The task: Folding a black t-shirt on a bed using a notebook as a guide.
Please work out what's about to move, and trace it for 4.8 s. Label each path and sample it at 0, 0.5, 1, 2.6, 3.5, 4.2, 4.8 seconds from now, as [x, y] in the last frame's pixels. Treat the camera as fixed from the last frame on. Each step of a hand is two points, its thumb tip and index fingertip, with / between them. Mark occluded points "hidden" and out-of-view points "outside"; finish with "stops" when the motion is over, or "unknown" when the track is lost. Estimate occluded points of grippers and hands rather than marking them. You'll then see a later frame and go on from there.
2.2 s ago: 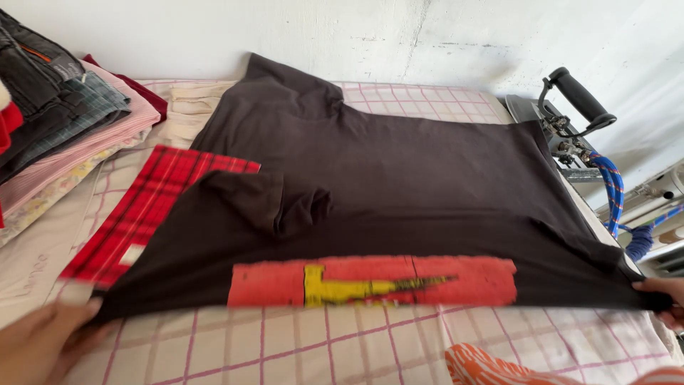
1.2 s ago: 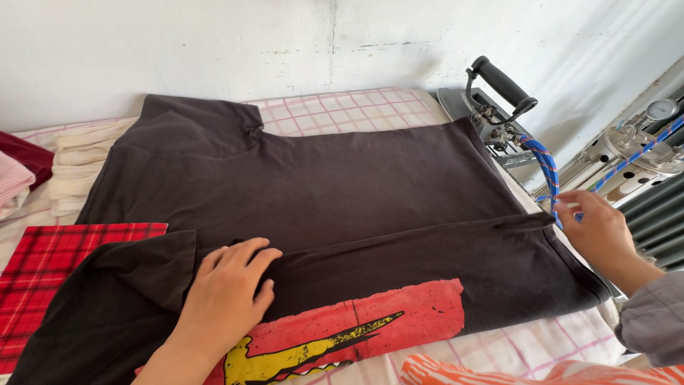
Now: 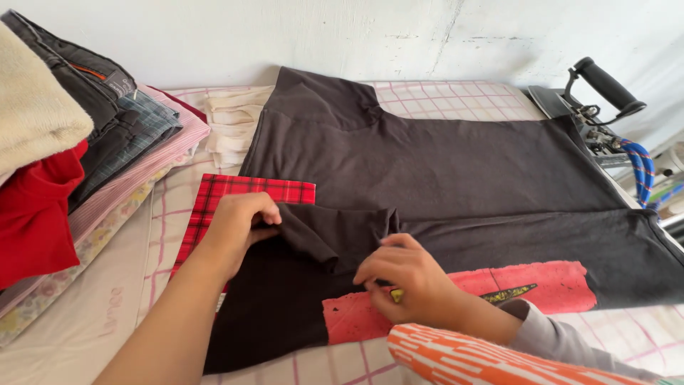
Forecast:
black t-shirt with red print: [417, 209] [425, 212] [427, 210] [444, 209] [436, 245] [434, 253] [425, 235]
left hand: [270, 203]/[270, 213] [263, 215]/[252, 208] [273, 219]/[267, 189] [379, 136]/[373, 130] [223, 307]/[220, 290] [235, 270]/[228, 253] [561, 295]/[581, 269]
right hand: [375, 276]/[369, 274] [414, 216]/[401, 197] [395, 215]/[396, 195] [551, 146]/[538, 135] [675, 236]/[677, 236] [645, 208]/[652, 204] [618, 167]/[621, 176]

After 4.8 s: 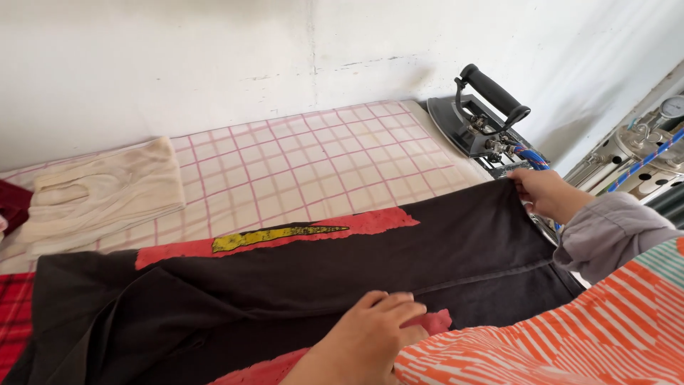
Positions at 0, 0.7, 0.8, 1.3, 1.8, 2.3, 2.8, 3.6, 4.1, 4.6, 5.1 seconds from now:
black t-shirt with red print: [299, 294] [323, 297] [295, 303] [279, 308] [245, 321] [137, 353] [77, 378] [127, 335] [162, 350] [175, 343] [214, 337]
left hand: [403, 372]/[423, 335] [294, 283]/[300, 278] [245, 254]/[251, 247] [256, 228]/[249, 229] [26, 315]/[29, 301] [10, 303]/[9, 262] [1, 321]/[25, 305] outside [68, 319]/[83, 288] [91, 328]/[88, 273] [171, 355]/[166, 342]
right hand: [508, 176]/[513, 184] [468, 183]/[480, 169] [416, 197]/[420, 184] [305, 219]/[313, 207] [241, 281]/[234, 243] outside outside [167, 383]/[170, 381] [189, 310]/[224, 274] [239, 316]/[275, 263] [389, 283]/[403, 266]

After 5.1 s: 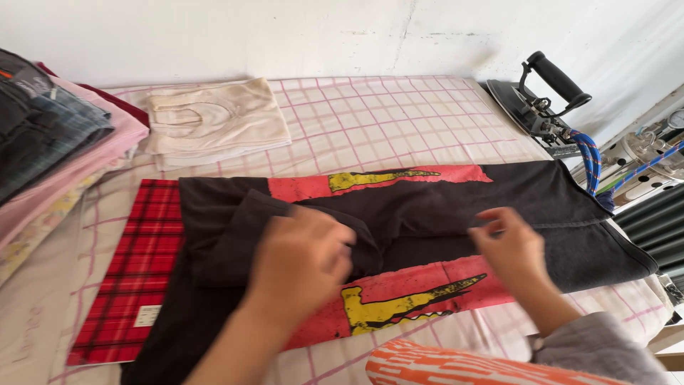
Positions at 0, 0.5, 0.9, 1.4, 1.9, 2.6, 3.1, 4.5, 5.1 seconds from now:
black t-shirt with red print: [379, 241] [408, 218] [405, 220] [378, 245] stops
red plaid notebook: [134, 267] [134, 267] [134, 267] [134, 267] [134, 267] [50, 371] outside [453, 135] [411, 139]
left hand: [337, 252]/[340, 240] [421, 243]/[419, 234] [428, 247]/[430, 233] [392, 208]/[372, 167] [123, 293]/[75, 313] [45, 354]/[21, 360] outside [157, 299]/[164, 287] [214, 328]/[233, 286]
right hand: [474, 231]/[485, 218] [589, 214]/[603, 226] [584, 209]/[608, 198] [494, 187]/[509, 164] [216, 289]/[209, 228] [170, 275]/[180, 223] [148, 274]/[159, 230] [487, 176]/[493, 168] [353, 300]/[321, 265]

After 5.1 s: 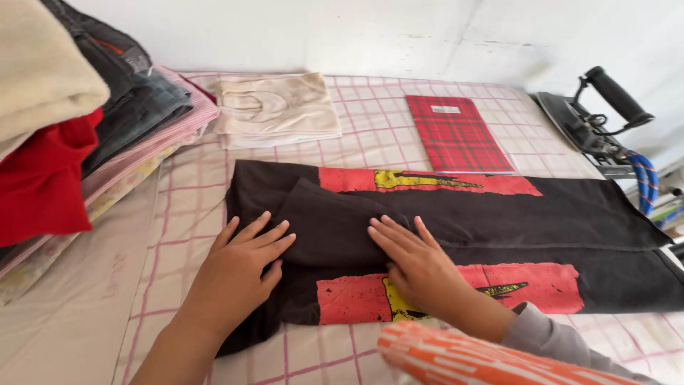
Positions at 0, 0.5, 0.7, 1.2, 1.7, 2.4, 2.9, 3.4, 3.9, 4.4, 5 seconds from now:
black t-shirt with red print: [438, 241] [438, 241] [438, 241] [426, 217] [394, 213] [382, 239] [382, 239] [422, 220] stops
left hand: [274, 268]/[292, 236] [275, 275]/[289, 252] [245, 226]/[252, 207] [234, 169]/[238, 160] [215, 170]/[220, 159] [207, 371]/[196, 340] [209, 348]/[188, 328] [314, 278]/[307, 227] [414, 277]/[420, 253] [430, 266]/[434, 222] [473, 212]/[466, 171]
right hand: [393, 265]/[369, 230] [406, 276]/[376, 250] [405, 245]/[393, 212] [250, 224]/[252, 177] [232, 223]/[244, 178] [237, 317]/[210, 289] [232, 307]/[223, 253] [402, 238]/[402, 200] [458, 252]/[456, 243] [605, 230]/[636, 205] [474, 148]/[506, 129]

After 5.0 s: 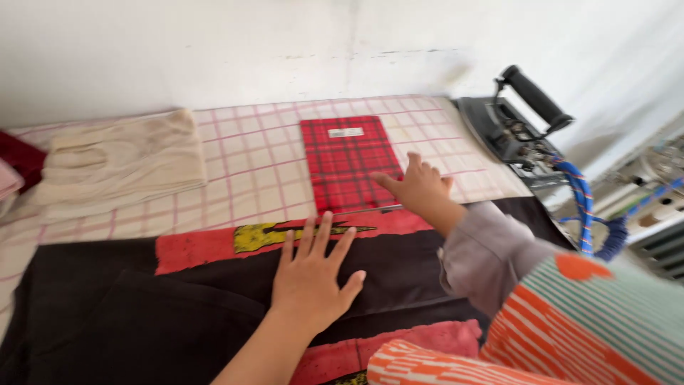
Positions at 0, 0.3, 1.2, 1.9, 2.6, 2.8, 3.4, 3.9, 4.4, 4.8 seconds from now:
black t-shirt with red print: [353, 273] [353, 273] [353, 273] [353, 273] [353, 273] [353, 273] [353, 273] [353, 273] [338, 273] [358, 262]
red plaid notebook: [351, 163] [376, 102] [304, 280] [386, 240] [354, 244] [345, 246] [433, 211] [221, 144] [264, 150] [264, 150]
left hand: [360, 273]/[353, 222] [324, 248]/[311, 205] [277, 247]/[284, 242] [322, 256]/[313, 220] [291, 286]/[293, 247] [290, 288]/[293, 248] [278, 255]/[283, 227] [260, 170]/[269, 163] [314, 201]/[292, 179] [362, 255]/[341, 212]
right hand: [380, 182]/[417, 156] [404, 102]/[403, 90] [347, 311]/[356, 272] [405, 243]/[418, 192] [377, 255]/[392, 210] [373, 266]/[387, 216] [454, 229]/[478, 168] [306, 236]/[303, 198] [522, 233]/[549, 238] [531, 229]/[549, 246]

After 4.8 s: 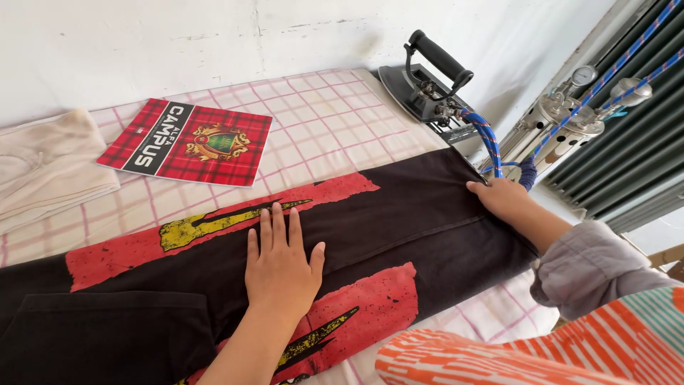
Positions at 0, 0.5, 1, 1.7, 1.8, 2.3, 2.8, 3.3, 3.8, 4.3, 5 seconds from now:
black t-shirt with red print: [321, 251] [317, 256] [174, 340] [139, 372] [142, 371] outside outside outside outside outside [105, 373]
left hand: [320, 245]/[291, 206] [314, 233]/[290, 204] outside/[56, 261] outside outside outside outside outside [7, 382]/outside [15, 318]/outside outside
right hand: [470, 184]/[486, 197] [459, 174]/[474, 170] [148, 167]/[168, 140] [273, 297]/[281, 244] [270, 297]/[277, 244] [4, 292]/outside outside/[11, 283] outside [48, 325]/[51, 270] [72, 314]/[76, 262] [291, 207]/[289, 212]

